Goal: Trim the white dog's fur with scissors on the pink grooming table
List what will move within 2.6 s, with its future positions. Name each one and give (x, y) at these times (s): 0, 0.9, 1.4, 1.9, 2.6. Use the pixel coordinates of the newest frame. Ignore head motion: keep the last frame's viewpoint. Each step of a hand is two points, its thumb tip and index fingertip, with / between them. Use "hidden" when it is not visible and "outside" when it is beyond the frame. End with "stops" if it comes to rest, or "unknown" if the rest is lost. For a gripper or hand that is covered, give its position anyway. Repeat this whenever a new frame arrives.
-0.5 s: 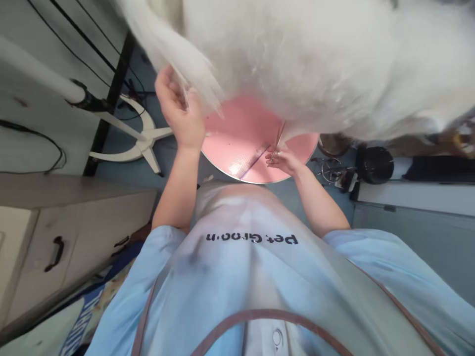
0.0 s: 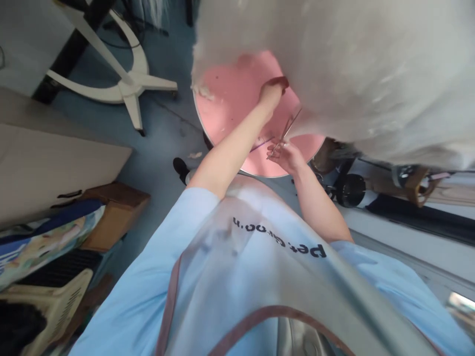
metal grooming scissors: (286, 132) (285, 132) (282, 134) (271, 149) (273, 158)
left hand: (281, 78)/(288, 79) (263, 58)/(267, 47) (259, 60)/(263, 54) (237, 109)/(237, 102) (230, 135)/(227, 121)
right hand: (275, 145)/(274, 142) (274, 142)/(275, 139) (273, 142)/(271, 143) (266, 153)/(265, 152) (267, 167)/(267, 163)

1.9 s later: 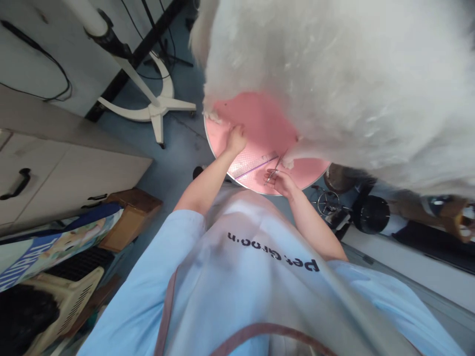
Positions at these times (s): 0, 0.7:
left hand: (244, 131)/(245, 124) (237, 153)/(234, 140)
right hand: (270, 172)/(269, 171) (271, 185)/(271, 181)

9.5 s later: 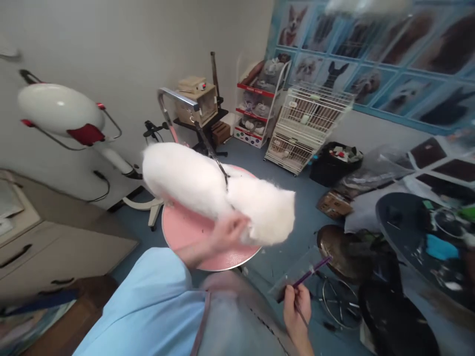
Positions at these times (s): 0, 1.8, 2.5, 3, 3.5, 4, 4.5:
metal grooming scissors: (303, 316) (241, 143) (290, 153) (300, 164) (315, 120) (299, 165) (304, 176)
purple grooming comb: (303, 277) (233, 135) (285, 161) (297, 172) (311, 138) (295, 171) (283, 174)
fluffy white dog: (215, 193) (215, 193) (230, 201) (249, 190) (300, 174) (227, 197) hidden
black grooming leash loop: (225, 178) (195, 168) (220, 168) (220, 163) (238, 166) hidden hidden
right hand: (288, 281)/(288, 282) (232, 138)/(236, 140) (291, 160)/(286, 169) (301, 172)/(296, 180) (310, 121)/(306, 130) (292, 170)/(294, 170) (288, 166)/(285, 170)

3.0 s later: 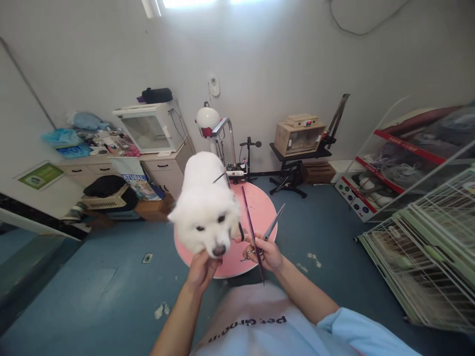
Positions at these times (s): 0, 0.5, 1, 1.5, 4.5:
metal grooming scissors: (268, 232) (271, 181) (300, 249) (265, 252) (270, 223)
purple grooming comb: (253, 235) (253, 196) (288, 251) (240, 222) (260, 205)
black grooming leash loop: (225, 178) (211, 181) hidden hidden hidden
left hand: (216, 244)/(218, 244) (178, 191)/(181, 189) (220, 246)/(222, 245) unknown
right hand: (253, 238)/(247, 243) (252, 175)/(252, 184) (282, 243)/(290, 249) (255, 223)/(250, 223) (251, 223)/(248, 231)

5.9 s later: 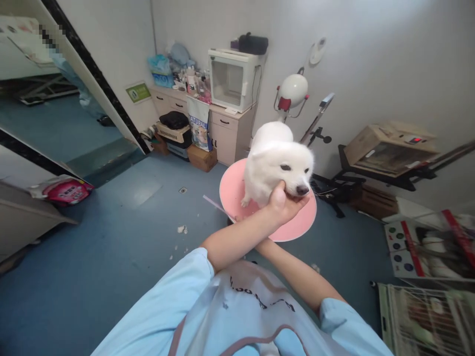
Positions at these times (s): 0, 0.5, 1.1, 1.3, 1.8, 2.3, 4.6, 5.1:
metal grooming scissors: hidden hidden (281, 212) (278, 231) (250, 212) (245, 205) (244, 212) (247, 206)
purple grooming comb: (258, 216) (228, 209) (255, 208) (263, 208) (256, 209) (251, 202) (239, 204) (276, 223)
fluffy white dog: hidden (273, 163) (284, 163) (289, 164) (293, 165) (289, 171) (289, 167) (282, 170)

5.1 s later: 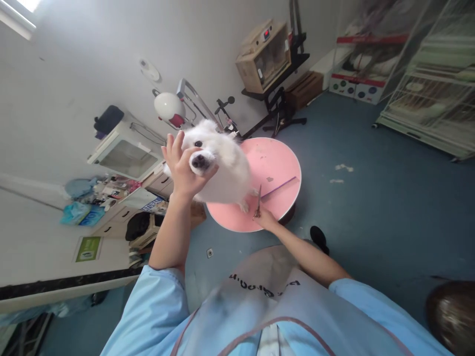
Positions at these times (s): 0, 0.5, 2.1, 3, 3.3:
metal grooming scissors: (247, 210) (243, 203) (247, 187) (246, 188) (242, 195)
left hand: (218, 165)/(202, 152) (220, 167)/(205, 156) (222, 173)/(209, 160) (227, 169)/(213, 157) (230, 165)/(216, 153)

